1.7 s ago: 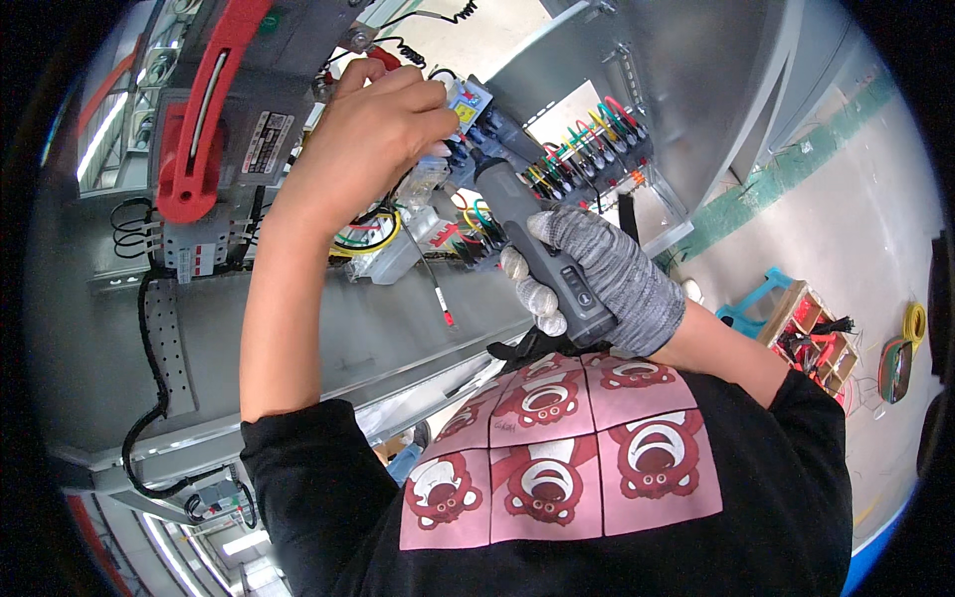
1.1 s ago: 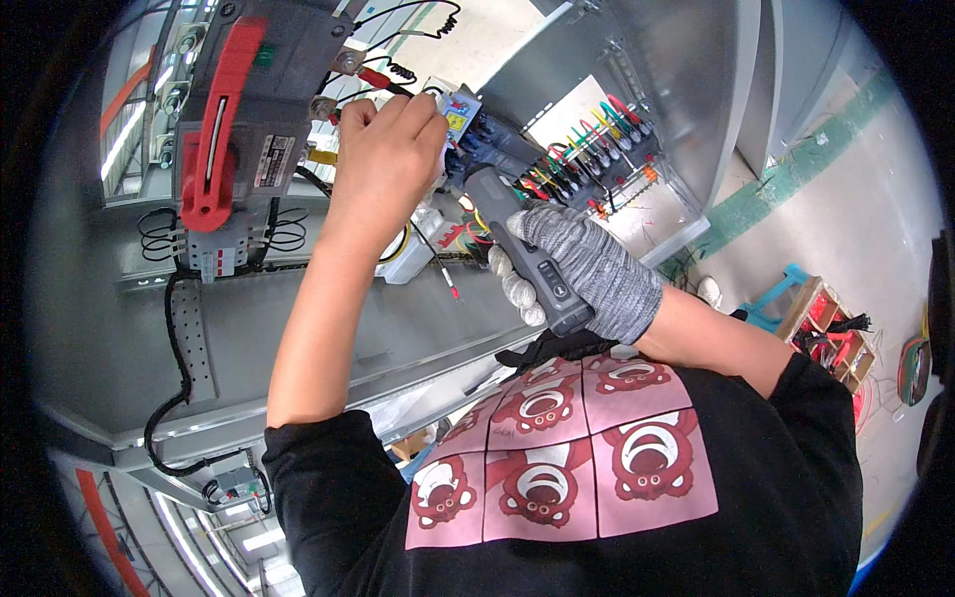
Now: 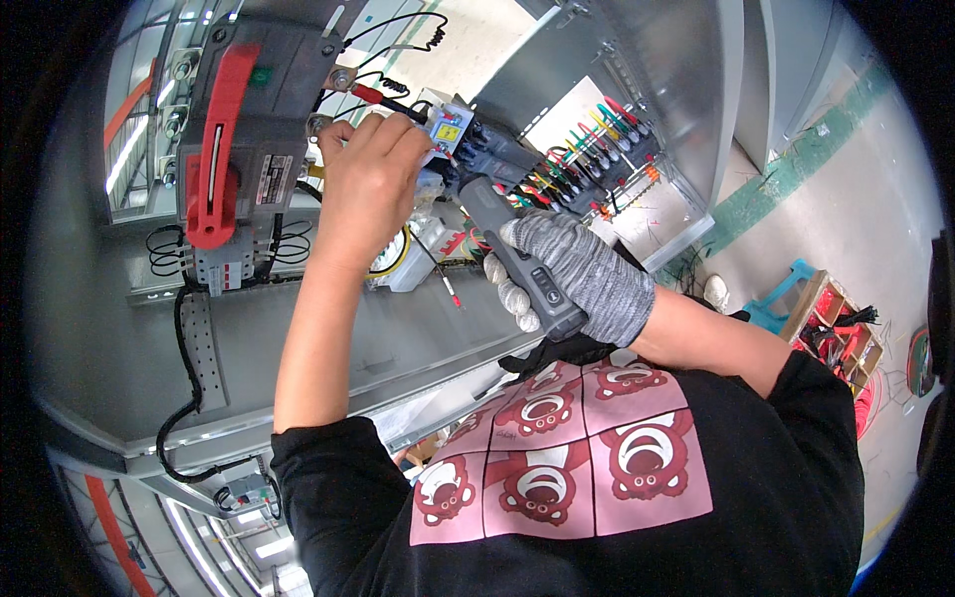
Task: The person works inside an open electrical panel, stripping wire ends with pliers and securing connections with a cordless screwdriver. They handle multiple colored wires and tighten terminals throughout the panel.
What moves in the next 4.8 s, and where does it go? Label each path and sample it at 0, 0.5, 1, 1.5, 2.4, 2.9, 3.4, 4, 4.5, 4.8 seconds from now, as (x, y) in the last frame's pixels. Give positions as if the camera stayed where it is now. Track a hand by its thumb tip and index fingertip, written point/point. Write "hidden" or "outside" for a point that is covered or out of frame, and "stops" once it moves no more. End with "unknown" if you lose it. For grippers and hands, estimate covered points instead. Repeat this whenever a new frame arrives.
bunch of black and yellow lead wires: (403, 233) (408, 237) (410, 235) (409, 232) (403, 233) (395, 230) (398, 224) (396, 224) (395, 221) (393, 216)
left hand: (416, 159)/(425, 144) (411, 167)/(425, 155) (414, 174)/(423, 159) (415, 170)/(413, 153) (408, 151)/(420, 131) (411, 150)/(438, 129) (410, 151)/(425, 139) stops
right hand: (509, 219)/(492, 259) (511, 221)/(496, 262) (511, 226)/(500, 268) (518, 224)/(508, 273) (514, 221)/(500, 270) (516, 218)/(502, 264) (507, 219)/(494, 262) (502, 215)/(492, 250) (496, 223)/(495, 263) (485, 247)/(491, 248)

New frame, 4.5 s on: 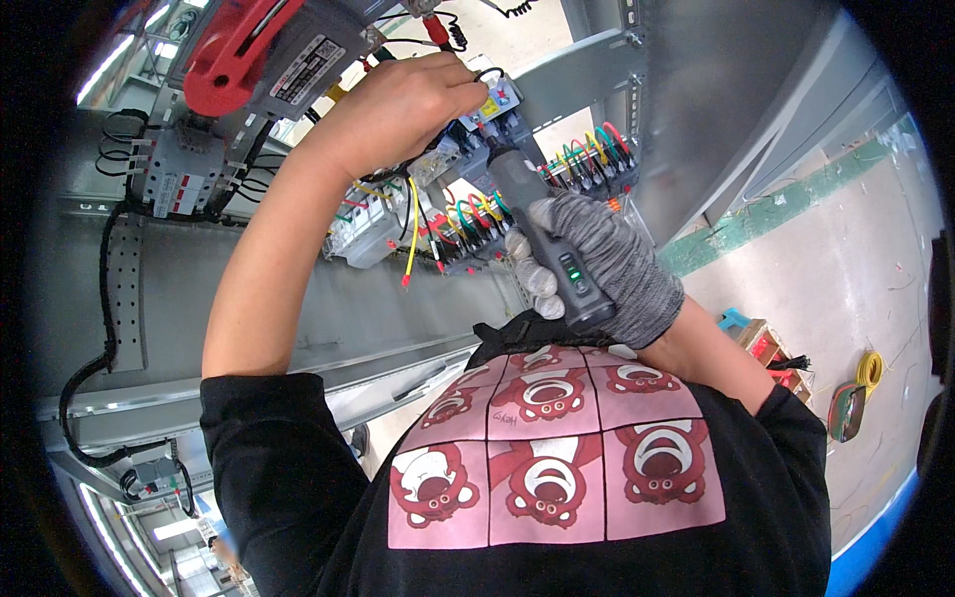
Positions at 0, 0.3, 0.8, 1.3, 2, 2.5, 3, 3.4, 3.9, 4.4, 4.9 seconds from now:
gray cordless screwdriver: (548, 237) (532, 242) (525, 243) (594, 245) hidden hidden (644, 247) (611, 53) (545, 18) (540, 59) (527, 109)
bunch of black and yellow lead wires: (407, 176) (406, 171) (402, 177) (401, 172) (377, 180) (377, 180) (377, 180) (386, 169) (393, 147) (400, 138) (405, 142)
left hand: (449, 106)/(462, 100) (446, 104)/(467, 95) (452, 101)/(473, 95) (454, 117)/(463, 99) (582, 271)/(602, 256) (510, 261)/(510, 239) (471, 161)/(479, 147) (463, 145)/(466, 135) (472, 108)/(471, 109) (473, 97)/(483, 105) (482, 117)/(473, 90)
right hand: (539, 203)/(525, 245) (508, 228)/(506, 231) (495, 243)/(505, 202) (565, 254)/(574, 202) unknown

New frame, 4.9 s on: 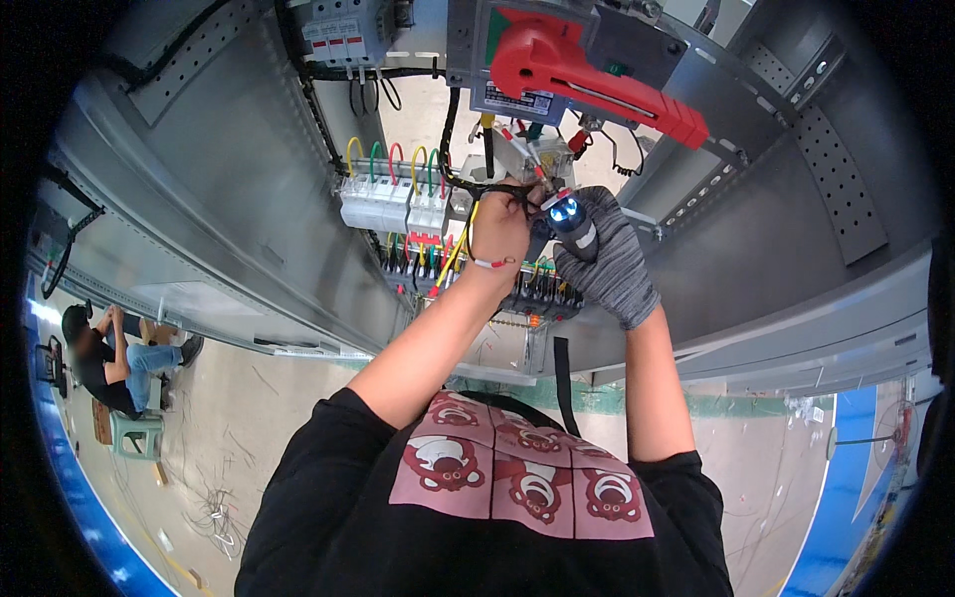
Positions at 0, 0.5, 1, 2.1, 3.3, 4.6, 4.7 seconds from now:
gray cordless screwdriver: (573, 230) (614, 208) (584, 183) (609, 215) (545, 342) (510, 312) (507, 312)
bunch of black and yellow lead wires: (510, 191) (521, 189) (519, 197) (513, 193) (506, 202) (474, 190) (472, 189)
left hand: (535, 205)/(548, 185) (548, 182)/(550, 186) (528, 210)/(525, 204) (557, 213)/(550, 196) (492, 201)/(510, 177) (482, 249)/(492, 235) (481, 237)/(491, 225)
right hand: (560, 251)/(569, 204) (575, 210)/(582, 198) (556, 194)/(570, 173) (572, 212)/(577, 203) (527, 367)/(543, 329) (511, 327)/(500, 306) (509, 325)/(498, 306)

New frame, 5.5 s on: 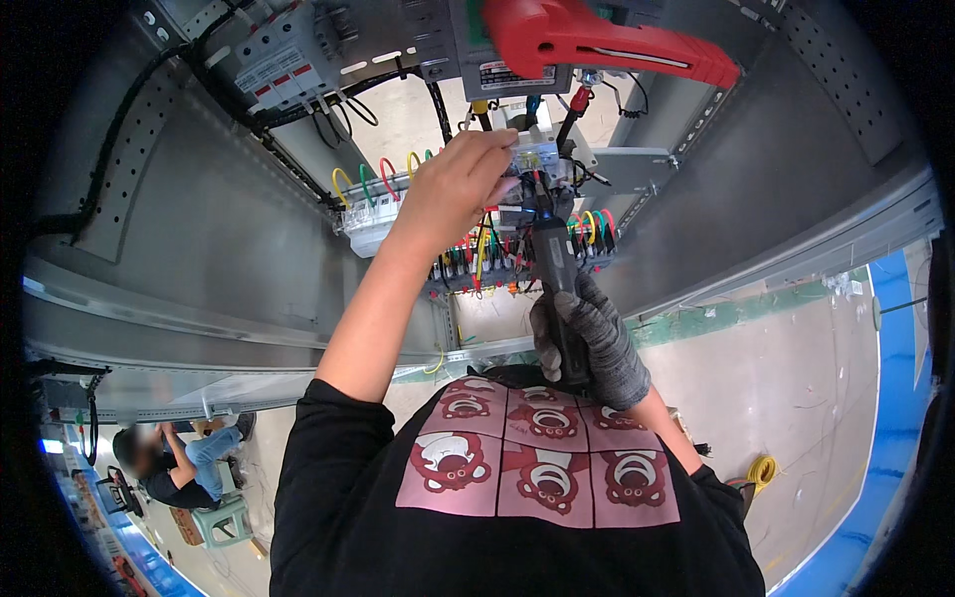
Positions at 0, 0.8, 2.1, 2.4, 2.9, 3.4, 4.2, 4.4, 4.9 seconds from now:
gray cordless screwdriver: (560, 287) (566, 292) (571, 284) (567, 284) (567, 286) (569, 294) (578, 315) (585, 324) (645, 346)
clear plastic terminal cover: (533, 157) (537, 153) (542, 148) (541, 147) (541, 147) (539, 157) (519, 168) (506, 175) (599, 209)
left hand: (506, 182)/(504, 158) (517, 173)/(518, 147) (519, 171)/(523, 144) (519, 169)/(522, 145) (520, 170)/(522, 146) (520, 176)/(518, 154) (510, 190)/(507, 165) (509, 191)/(497, 166) (599, 228)/(579, 213)
right hand: (564, 300)/(545, 278) (574, 295)/(549, 275) (584, 298)/(554, 289) (580, 298)/(550, 278) (580, 299)/(551, 296) (582, 307)/(552, 307) (589, 332)/(560, 312) (592, 357)/(560, 315) (657, 396)/(633, 309)

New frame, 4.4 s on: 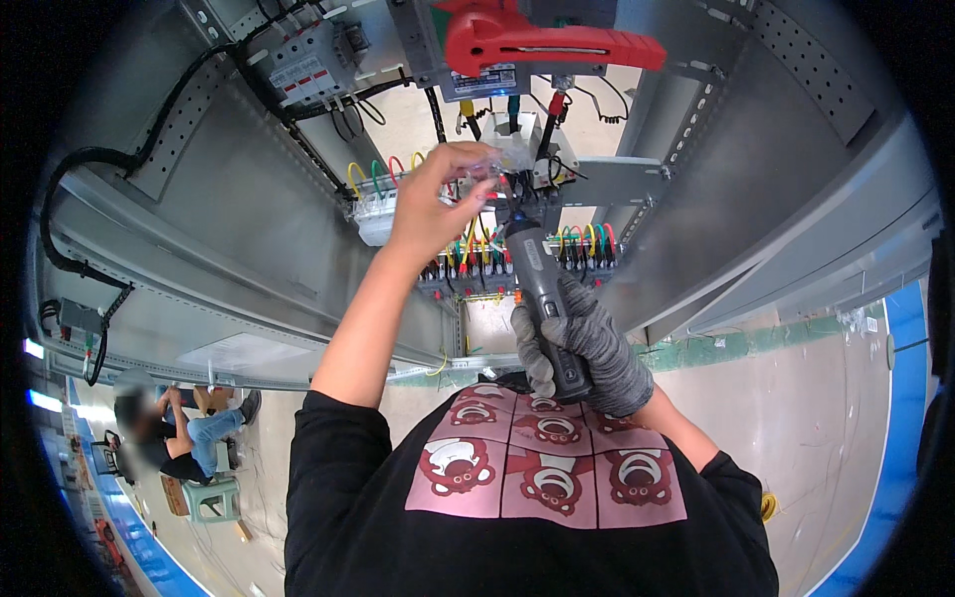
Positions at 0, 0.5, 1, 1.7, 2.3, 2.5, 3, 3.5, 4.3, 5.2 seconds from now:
gray cordless screwdriver: (543, 301) (610, 333) (602, 309) (591, 287) (591, 281) stops
clear plastic terminal cover: (485, 170) (553, 192) (561, 203) (553, 183) (548, 183) (548, 182) (551, 181) (540, 179) (552, 175) (552, 171)
left hand: (489, 186)/(477, 162) (556, 212)/(534, 195) (562, 216)/(553, 203) (545, 199)/(540, 189) (537, 198)/(524, 187) (537, 198)/(526, 187) (558, 193)/(528, 180) (526, 192)/(532, 192) (533, 182)/(539, 185) (532, 171)/(492, 167)
right hand: (545, 331)/(523, 294) (618, 383)/(602, 299) (606, 330)/(591, 293) (591, 308)/(580, 281) (594, 300)/(580, 274) (593, 300)/(581, 273) (592, 300)/(576, 274) (593, 299)/(571, 268) (603, 296)/(581, 274) (594, 300)/(573, 266)

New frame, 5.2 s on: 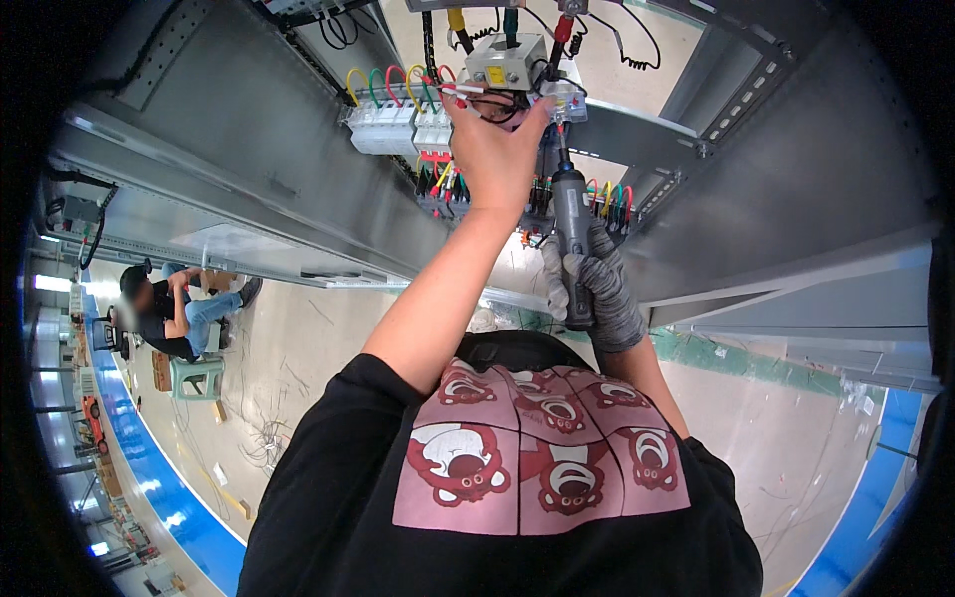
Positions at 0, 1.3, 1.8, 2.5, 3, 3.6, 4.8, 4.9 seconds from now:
gray cordless screwdriver: (573, 239) (576, 243) (587, 275) (633, 223) (654, 226) (611, 207) (618, 291) (590, 255)
clear plastic terminal cover: (563, 109) (564, 118) (564, 125) (574, 228) (591, 207) (556, 186) (485, 292) (491, 275)
bunch of black and yellow lead wires: (480, 99) (480, 99) (480, 99) (480, 99) (481, 108) (481, 119) (355, 108) (355, 108)
left hand: (539, 104)/(494, 91) (557, 117)/(556, 124) (547, 124)/(552, 127) (564, 214)/(550, 214) (576, 180)/(578, 159) (511, 82)/(542, 95) (450, 222)/(477, 199) (444, 307)/(462, 282)
right hand: (569, 263)/(562, 219) (569, 269)/(567, 234) (572, 290)/(587, 247) (574, 237)/(606, 209) (606, 217)/(625, 204) (569, 194)/(592, 188) (480, 320)/(553, 274) (501, 269)/(554, 243)

